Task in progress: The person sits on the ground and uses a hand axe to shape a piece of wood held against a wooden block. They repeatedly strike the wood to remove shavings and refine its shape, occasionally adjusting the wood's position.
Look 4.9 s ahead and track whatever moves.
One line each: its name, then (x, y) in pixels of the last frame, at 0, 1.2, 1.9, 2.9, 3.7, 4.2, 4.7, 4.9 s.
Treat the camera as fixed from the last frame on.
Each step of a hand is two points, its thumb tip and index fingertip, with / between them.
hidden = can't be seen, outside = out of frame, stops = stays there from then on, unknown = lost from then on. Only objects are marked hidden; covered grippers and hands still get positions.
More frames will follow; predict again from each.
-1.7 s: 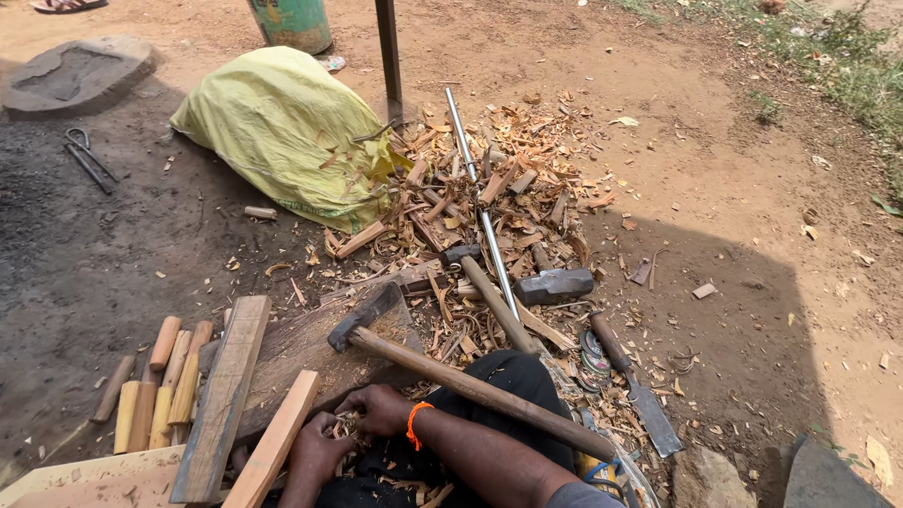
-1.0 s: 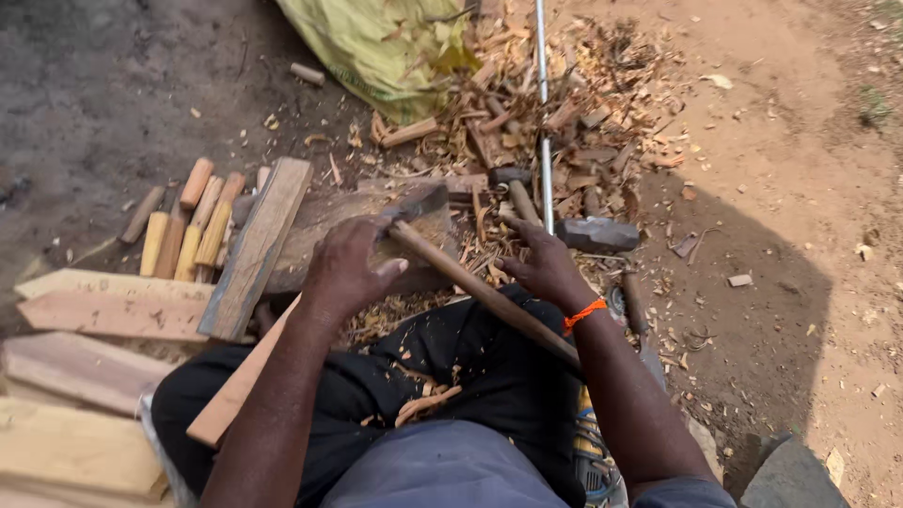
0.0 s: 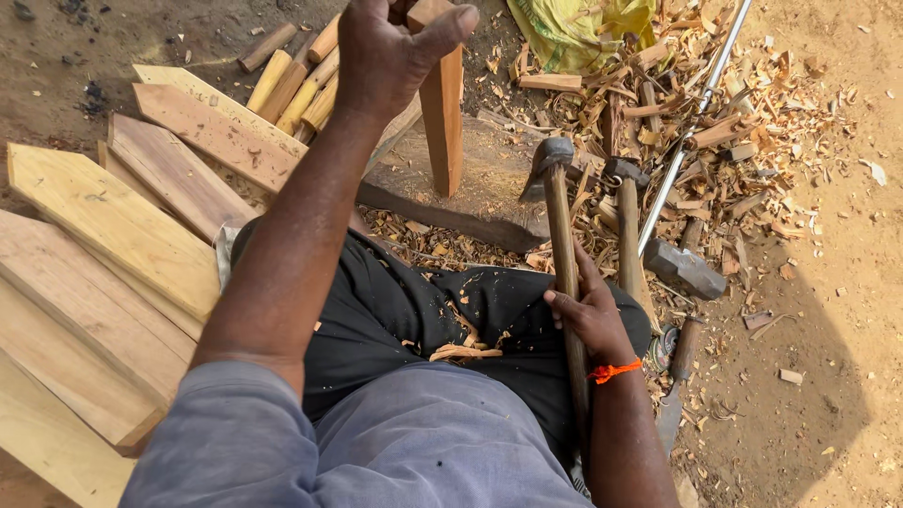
wooden-handled hand axe: (566, 275) (562, 273) (563, 279) (568, 270) (665, 219) (605, 244) (601, 224) (835, 193)
tapered reddish wooden stake: (442, 102) (408, 97) (478, 96) (486, 93) (507, 102) (510, 102) stops
left hand: (467, 31)/(430, 9) outside (505, 35)/(471, 16) outside/(508, 1) (544, 1)/(546, 10) (554, 2)/(553, 10) (564, 7)/(560, 20) (560, 8)/(556, 18)
right hand: (543, 298)/(567, 239) (545, 297)/(558, 245) (545, 298)/(554, 249) (543, 266)/(570, 198) (616, 249)/(689, 163) (579, 251)/(622, 168) (571, 237)/(614, 156) (652, 242)/(783, 160)

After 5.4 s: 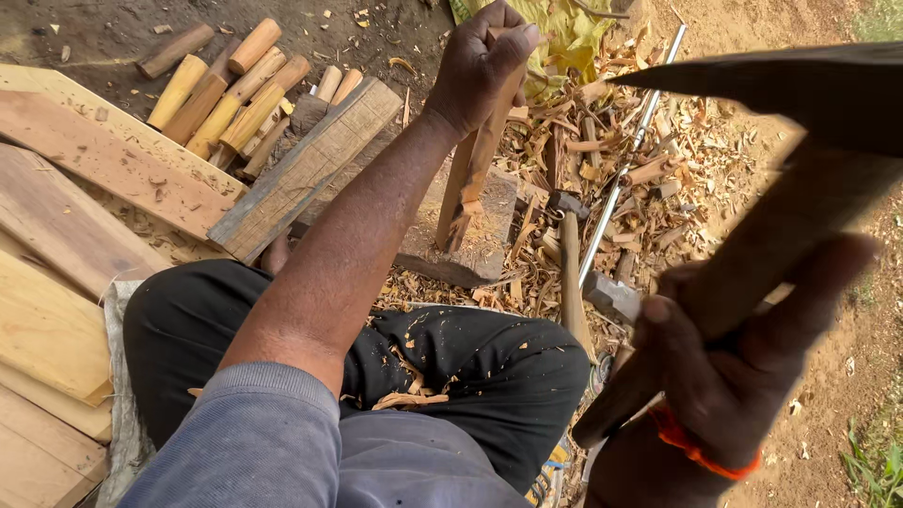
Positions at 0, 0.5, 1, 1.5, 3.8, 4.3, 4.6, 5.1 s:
wooden-handled hand axe: (755, 254) (666, 257) (665, 257) (617, 245) (738, 264) (695, 261) (511, 303) (518, 300)
tapered reddish wooden stake: (477, 145) (473, 147) (474, 144) (471, 143) hidden hidden hidden (463, 130)
left hand: (533, 33)/(525, 41) (520, 29)/(521, 27) (523, 37)/(526, 22) (516, 37)/(513, 22) unknown
right hand: (638, 315)/(776, 251) (599, 320)/(697, 249) (601, 313)/(693, 242) (582, 315)/(661, 241) (630, 324)/(774, 269) (611, 327)/(724, 273) (489, 315)/(507, 249) (496, 307)/(522, 241)

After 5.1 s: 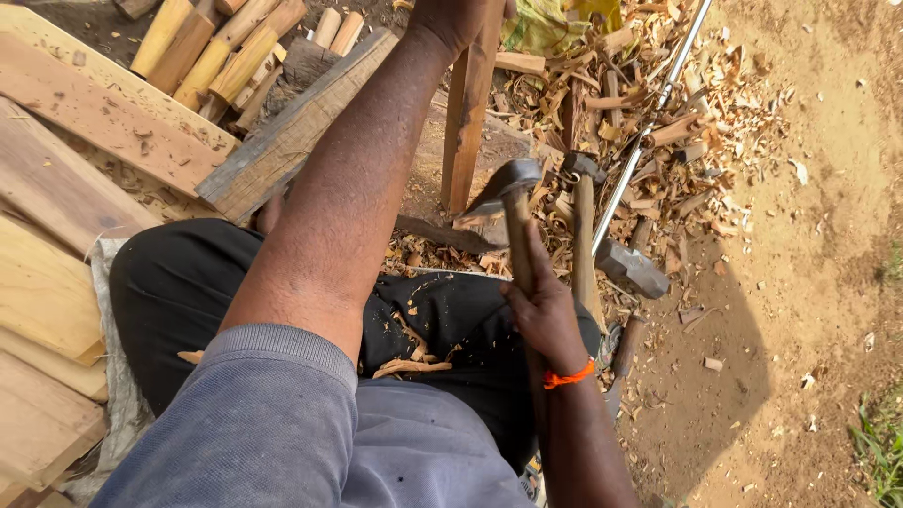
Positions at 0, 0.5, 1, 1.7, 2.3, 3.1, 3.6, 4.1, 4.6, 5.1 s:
wooden-handled hand axe: (523, 275) (534, 273) (531, 274) (535, 272) (539, 234) (729, 216) (758, 198) (650, 205) (579, 225) (537, 233)
tapered reddish wooden stake: (471, 96) (471, 254) (471, 284) (449, 137) (497, 87) (498, 88) (502, 94) (498, 85) (493, 88) (487, 88)
left hand: (539, 18)/(517, 3) (511, 329)/(474, 262) (507, 391)/(480, 328) (487, 118)/(461, 76) outside outside/(557, 9) outside/(561, 12) outside/(561, 5) outside/(558, 1) outside
right hand: (500, 282)/(530, 215) (515, 274)/(548, 212) (505, 277)/(547, 216) (508, 281)/(542, 213) (515, 258)/(553, 173) (651, 264)/(794, 198) (663, 251)/(811, 184) (601, 246)/(705, 165) (547, 254)/(608, 176) (512, 249)/(550, 172)

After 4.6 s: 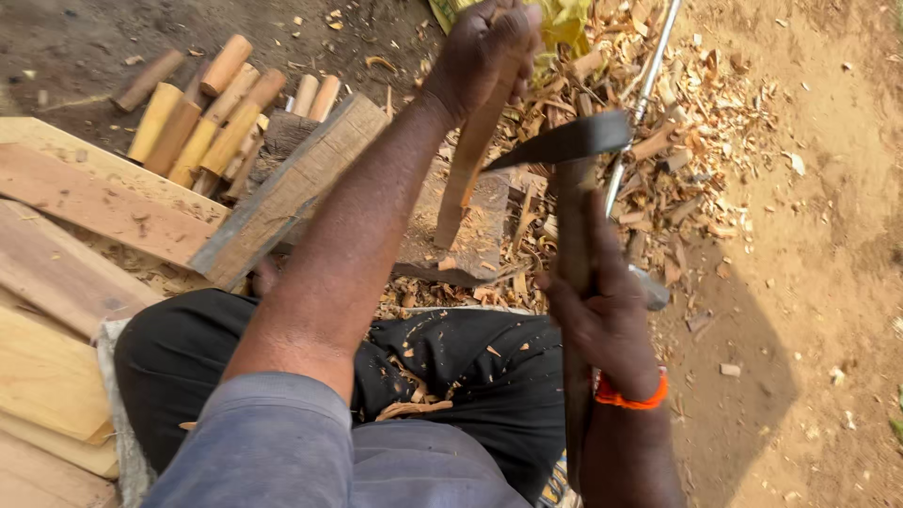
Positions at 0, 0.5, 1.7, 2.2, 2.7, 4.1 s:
wooden-handled hand axe: (576, 261) (535, 273) (556, 270) (530, 287) (500, 301) (545, 279)
tapered reddish wooden stake: (477, 138) (472, 136) hidden hidden (457, 126) (473, 152)
left hand: (530, 19)/(532, 50) (511, 14)/(523, 40) unknown
right hand: (547, 292)/(599, 211) (512, 290)/(542, 213) (532, 294)/(581, 214) (510, 309)/(548, 233) (481, 311)/(498, 246) (525, 294)/(571, 216)

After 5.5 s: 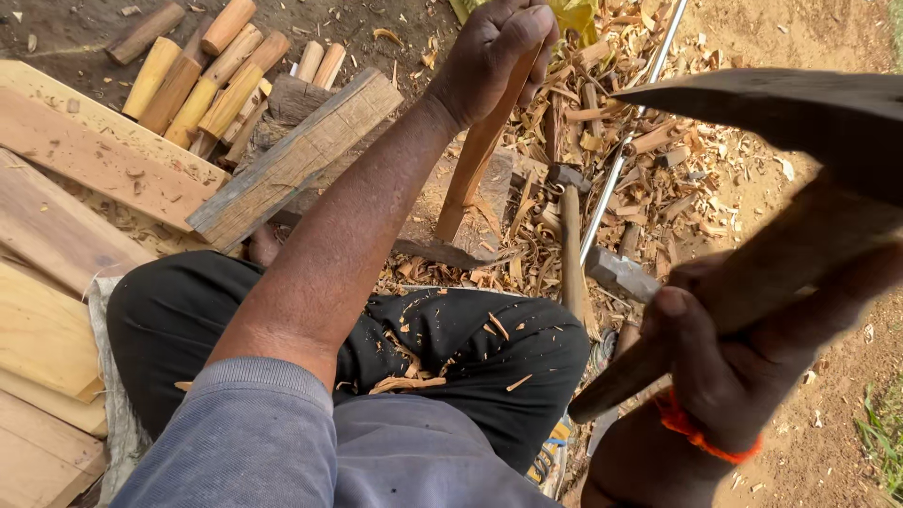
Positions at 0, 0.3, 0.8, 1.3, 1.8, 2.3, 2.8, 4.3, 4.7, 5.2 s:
wooden-handled hand axe: (762, 261) (562, 261) (517, 270) (528, 290) (651, 258) (670, 261) (638, 266) (622, 281) (568, 271) (614, 251)
tapered reddish wooden stake: (483, 138) (473, 144) (472, 139) (447, 123) (470, 131) (470, 131) (462, 129) (470, 128) (476, 125) (481, 131)
left hand: (537, 20)/(541, 45) (531, 20)/(532, 44) (528, 21)/(534, 46) outside/(472, 21) (528, 15)/(532, 41) (526, 11)/(525, 49) (502, 2)/(506, 44) (534, 16)/(517, 13) outside/(523, 12) (546, 15)/(538, 27)
right hand: (630, 284)/(787, 219) (548, 293)/(601, 212) (502, 286)/(528, 210) (522, 292)/(570, 214) (560, 278)/(623, 212) (584, 287)/(693, 216) (575, 299)/(659, 233) (575, 307)/(650, 246) (538, 287)/(587, 215) (583, 288)/(660, 215)

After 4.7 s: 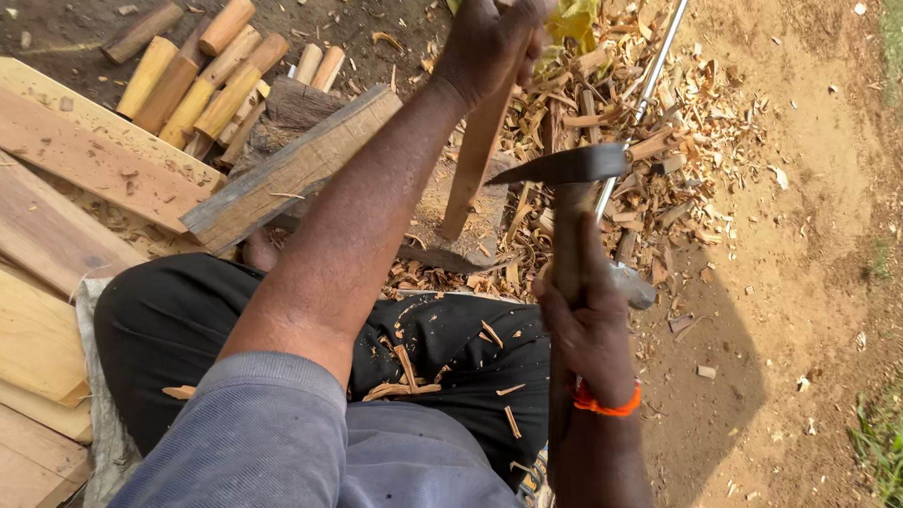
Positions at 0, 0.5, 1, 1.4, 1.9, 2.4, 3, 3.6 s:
wooden-handled hand axe: (569, 275) (616, 257) (639, 254) (556, 265) (530, 283) (517, 276) (563, 259) (541, 273)
tapered reddish wooden stake: (483, 127) (487, 134) (496, 145) (493, 148) (487, 145) (489, 127) (489, 132) (483, 120)
left hand: outside/(534, 17) (558, 22)/(549, 33) (573, 54)/(560, 62) (571, 53)/(558, 63) (560, 35)/(548, 44) (550, 16)/(544, 23) (553, 14)/(546, 25) (538, 1)/(538, 32)
right hand: (538, 291)/(590, 221) (584, 292)/(663, 224) (598, 287)/(691, 215) (547, 276)/(592, 198) (517, 284)/(549, 206) (509, 276)/(546, 196) (540, 273)/(589, 195) (525, 297)/(561, 223)

